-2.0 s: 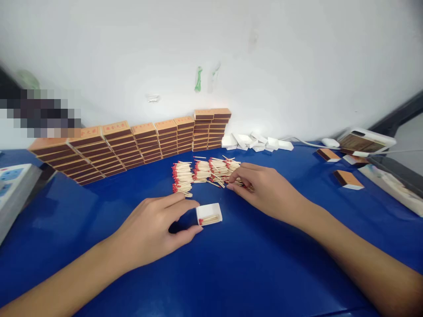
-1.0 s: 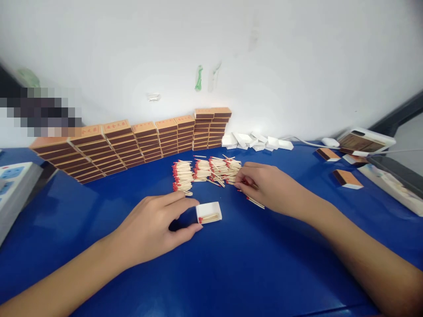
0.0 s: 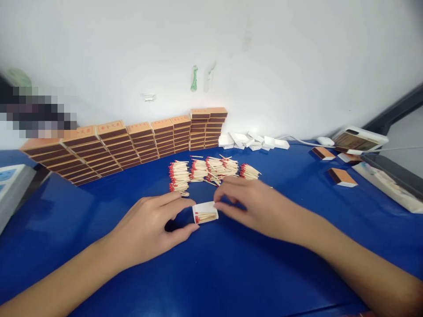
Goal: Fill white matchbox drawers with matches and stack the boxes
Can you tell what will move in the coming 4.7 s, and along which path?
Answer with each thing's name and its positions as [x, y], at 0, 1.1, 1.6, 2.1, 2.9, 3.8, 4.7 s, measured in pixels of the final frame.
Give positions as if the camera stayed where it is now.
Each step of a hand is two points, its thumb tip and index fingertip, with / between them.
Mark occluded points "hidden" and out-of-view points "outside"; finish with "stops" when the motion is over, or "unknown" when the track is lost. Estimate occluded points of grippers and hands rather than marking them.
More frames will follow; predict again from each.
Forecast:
pinch of red-tipped matches: hidden [240, 207] [210, 215] hidden hidden hidden hidden
pinch of red-tipped matches: hidden hidden hidden [243, 194] [243, 201] [226, 200] [209, 213]
right hand: [220, 202]/[219, 205] [249, 206]/[255, 211] [219, 210]/[219, 214] [254, 197]/[253, 200] [257, 206]/[259, 211] [233, 200]/[238, 206] [220, 211]/[223, 217]

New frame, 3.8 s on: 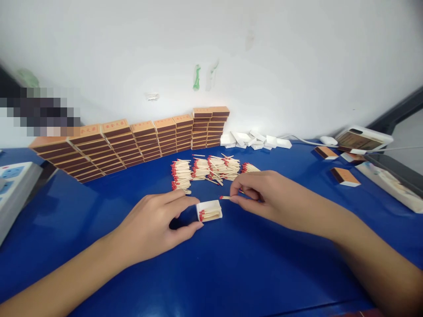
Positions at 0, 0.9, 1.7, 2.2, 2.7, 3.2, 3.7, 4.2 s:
pinch of red-tipped matches: [227, 198] [210, 210] [210, 212] hidden hidden hidden hidden hidden
right hand: [234, 198]/[239, 204] [222, 209]/[224, 214] [216, 208]/[217, 212] [211, 212]/[209, 214] [213, 212]/[220, 215] [233, 182]/[231, 184] [254, 192]/[258, 197] [263, 199]/[264, 202]

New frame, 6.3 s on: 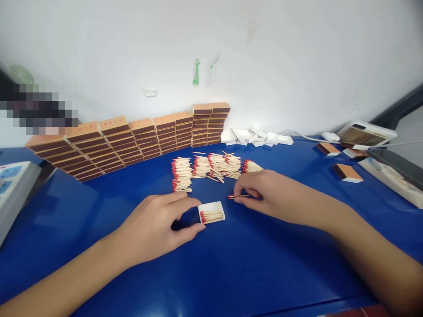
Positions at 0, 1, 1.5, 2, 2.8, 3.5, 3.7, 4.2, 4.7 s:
pinch of red-tipped matches: hidden hidden [241, 192] [239, 191] [211, 213] hidden hidden hidden hidden
right hand: [236, 197]/[240, 202] [228, 198]/[226, 201] [255, 191]/[256, 195] [248, 189]/[250, 195] [217, 210]/[217, 214] [228, 179]/[227, 179] [225, 180]/[227, 182] [229, 179]/[231, 182] [244, 170]/[245, 172]

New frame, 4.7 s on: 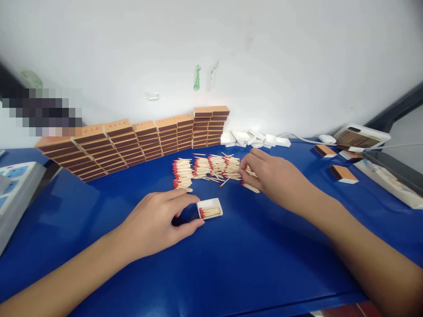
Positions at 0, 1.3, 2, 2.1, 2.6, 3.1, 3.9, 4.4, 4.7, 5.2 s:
pinch of red-tipped matches: hidden hidden [227, 185] [228, 186] [213, 203] hidden hidden hidden hidden hidden
pinch of red-tipped matches: hidden hidden hidden hidden hidden hidden [244, 191] [217, 205] [213, 209] hidden
right hand: [243, 171]/[244, 173] [229, 190]/[225, 192] [233, 181]/[226, 184] [231, 181]/[229, 186] [223, 198]/[222, 202] [255, 175]/[259, 179] [246, 192]/[253, 195] [226, 199]/[225, 204] [216, 202]/[218, 204] [247, 186]/[252, 190]

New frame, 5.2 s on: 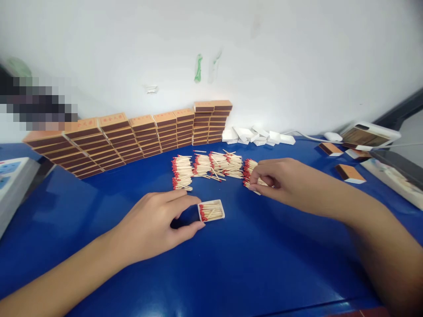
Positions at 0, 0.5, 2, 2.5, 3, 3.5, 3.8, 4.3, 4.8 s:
pinch of red-tipped matches: hidden [250, 190] [212, 209] [211, 209] hidden hidden hidden hidden hidden
right hand: [251, 185]/[255, 189] [251, 189]/[257, 193] [220, 209]/[221, 210] [216, 213]/[225, 212] [221, 221]/[230, 217] [220, 210]/[226, 212] [219, 205]/[219, 207] [219, 206]/[221, 209] [227, 208]/[233, 211]

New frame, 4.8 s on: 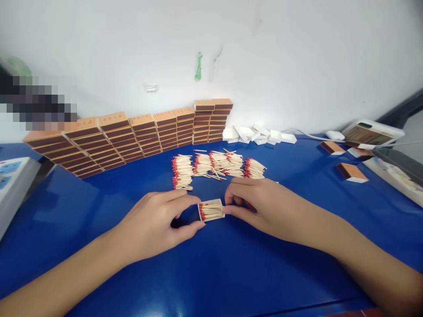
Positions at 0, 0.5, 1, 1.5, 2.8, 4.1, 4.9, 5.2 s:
right hand: [227, 206]/[234, 210] [226, 203]/[229, 208] [223, 203]/[225, 207] [232, 181]/[230, 181] [252, 184]/[260, 191] [239, 175]/[239, 180] [239, 181]/[238, 184] [239, 182]/[239, 187]

